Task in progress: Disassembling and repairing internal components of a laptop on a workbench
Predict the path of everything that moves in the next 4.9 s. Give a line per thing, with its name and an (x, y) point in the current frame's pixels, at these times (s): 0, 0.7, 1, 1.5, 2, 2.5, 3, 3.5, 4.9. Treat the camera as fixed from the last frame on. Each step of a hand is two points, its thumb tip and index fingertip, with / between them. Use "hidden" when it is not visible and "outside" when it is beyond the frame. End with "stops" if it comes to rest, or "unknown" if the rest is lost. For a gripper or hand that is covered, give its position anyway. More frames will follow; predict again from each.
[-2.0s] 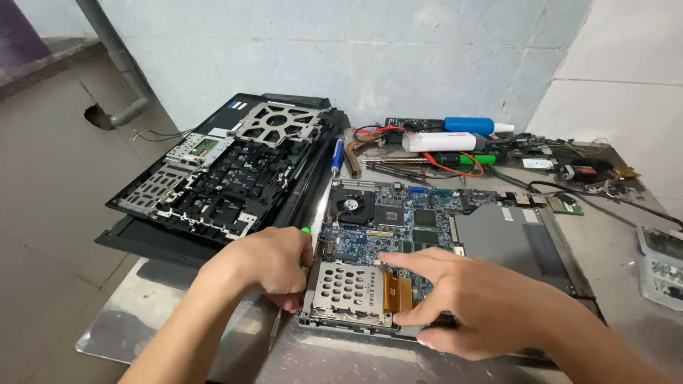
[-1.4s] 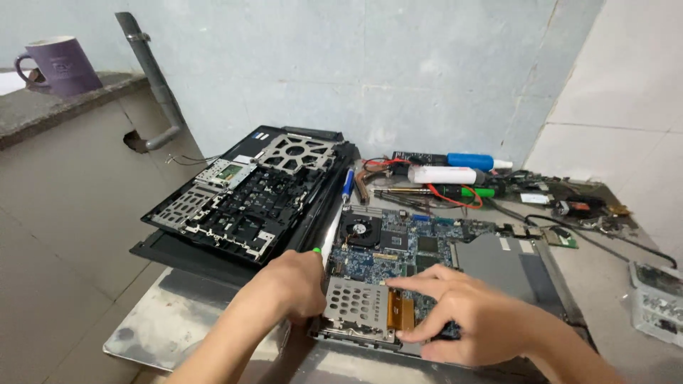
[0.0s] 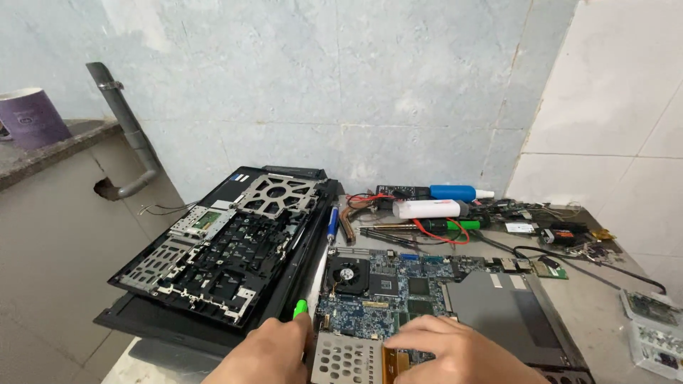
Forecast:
left hand: (312, 368)/(301, 341) (307, 382)/(307, 341) (303, 375)/(308, 348) outside/(309, 352) (314, 350)/(310, 347) (310, 352)/(302, 347) (295, 364)/(298, 346) (287, 359)/(311, 338) (299, 353)/(310, 337)
right hand: outside outside outside outside outside outside outside/(362, 374) outside/(339, 382) outside/(339, 380)

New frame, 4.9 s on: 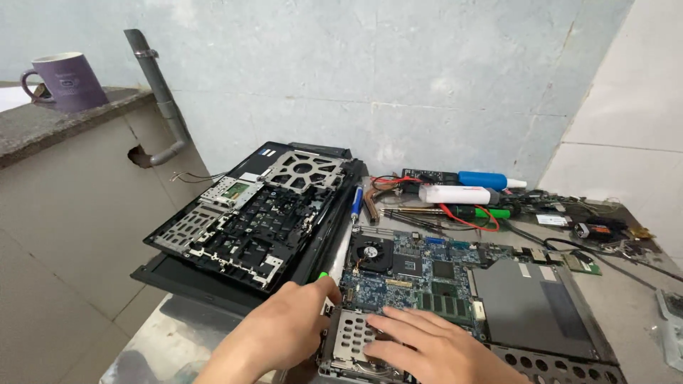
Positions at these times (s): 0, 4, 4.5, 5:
green-handled screwdriver: (320, 281) (332, 296) stops
left hand: (324, 321)/(334, 308) (358, 345)/(337, 318) stops

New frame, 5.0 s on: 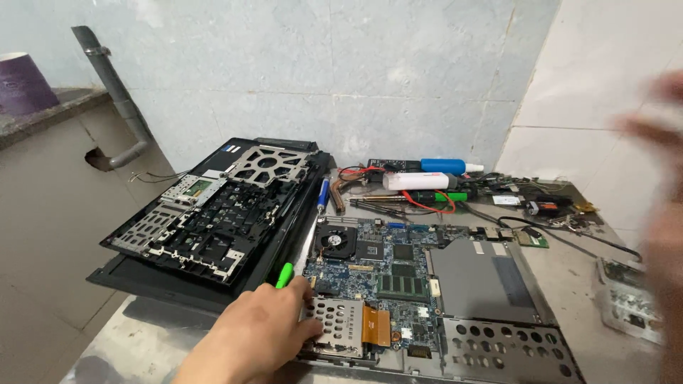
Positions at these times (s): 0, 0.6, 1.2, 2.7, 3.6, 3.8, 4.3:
black laptop cooling fan: (335, 241) (335, 241) (338, 246) (400, 265) (392, 276) (383, 278) (379, 274)
left hand: (319, 326)/(301, 301) (322, 301)/(306, 279) (320, 257)/(324, 251) (362, 259)/(360, 254) (344, 281)/(373, 273) (341, 274)/(365, 272) (335, 272)/(366, 267)

